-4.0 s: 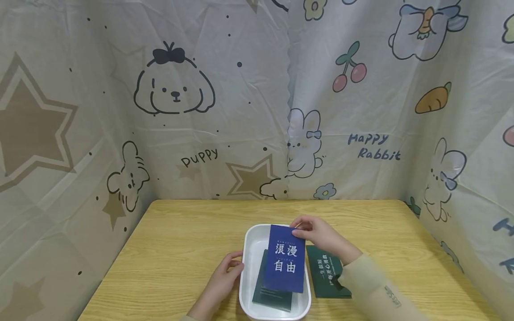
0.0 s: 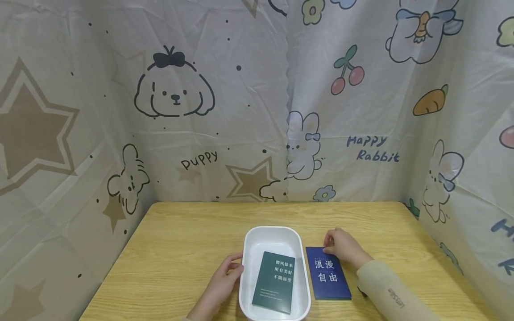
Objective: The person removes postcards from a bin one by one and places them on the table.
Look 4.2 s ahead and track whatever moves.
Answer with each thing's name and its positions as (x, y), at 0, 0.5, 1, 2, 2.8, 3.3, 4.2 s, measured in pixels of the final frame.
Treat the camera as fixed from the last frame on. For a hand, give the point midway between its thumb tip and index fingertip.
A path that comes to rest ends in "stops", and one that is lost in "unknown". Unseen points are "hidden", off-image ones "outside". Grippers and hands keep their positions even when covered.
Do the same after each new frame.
right hand: (317, 244) (316, 245) (300, 236) (276, 262) stops

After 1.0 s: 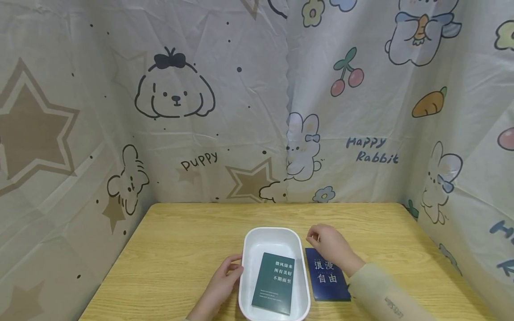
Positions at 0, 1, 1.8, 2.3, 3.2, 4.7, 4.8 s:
green postcard with three lines of white text: (274, 283) (274, 283) (274, 282) (274, 282) (275, 283) (276, 266) (278, 263)
right hand: (300, 237) (276, 263) (277, 262) (276, 261) (275, 261) (279, 238) (281, 237)

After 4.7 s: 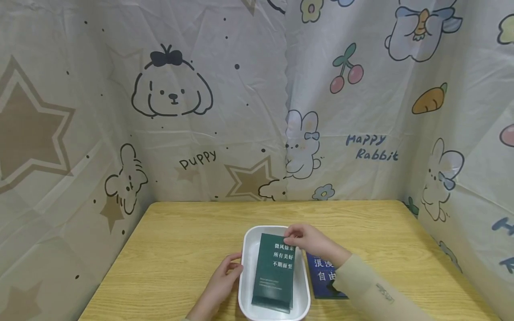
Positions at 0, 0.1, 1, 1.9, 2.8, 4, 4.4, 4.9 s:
green postcard with three lines of white text: (275, 265) (277, 262) (324, 256) (327, 267) stops
right hand: (278, 237) (280, 236) (319, 225) (317, 237) (316, 241) stops

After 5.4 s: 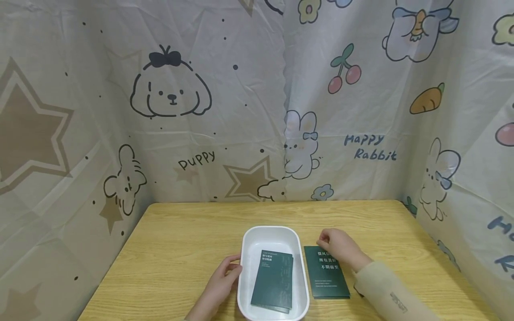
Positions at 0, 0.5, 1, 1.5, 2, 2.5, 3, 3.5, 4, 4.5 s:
right hand: (311, 240) (288, 241) (271, 251) (269, 257) (271, 261) (271, 261) (271, 260) (271, 258) (271, 247) (271, 243)

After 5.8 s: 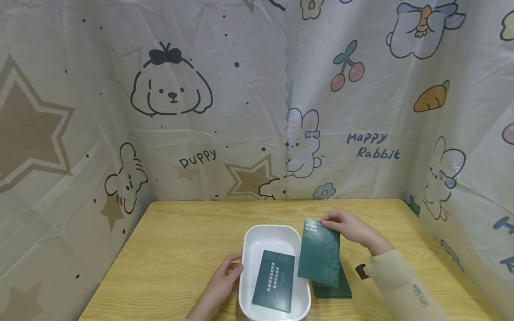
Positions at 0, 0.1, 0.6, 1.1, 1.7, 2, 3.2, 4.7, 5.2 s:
green postcard with small corner text: (320, 251) (324, 253) (333, 261) (329, 267) (327, 268) (327, 268) (327, 269) (328, 262) (328, 262)
right hand: (313, 221) (316, 223) (319, 230) (313, 238) (312, 238) (311, 239) (312, 241) (290, 230) (272, 248)

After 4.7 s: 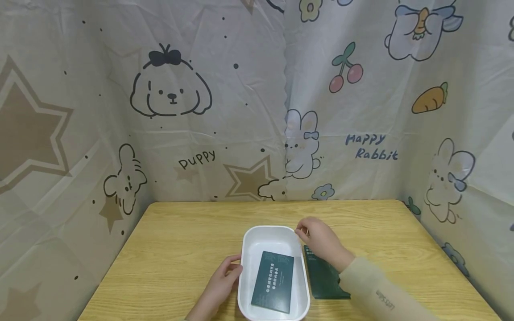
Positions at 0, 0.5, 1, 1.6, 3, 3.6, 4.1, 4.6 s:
green postcard with two lengthwise text lines: (274, 282) (274, 282) (273, 281) (273, 281) (273, 281) (272, 281) (272, 279) (278, 258)
right hand: (289, 230) (271, 249) (272, 260) (273, 263) (272, 261) (270, 252) (268, 246) (278, 227)

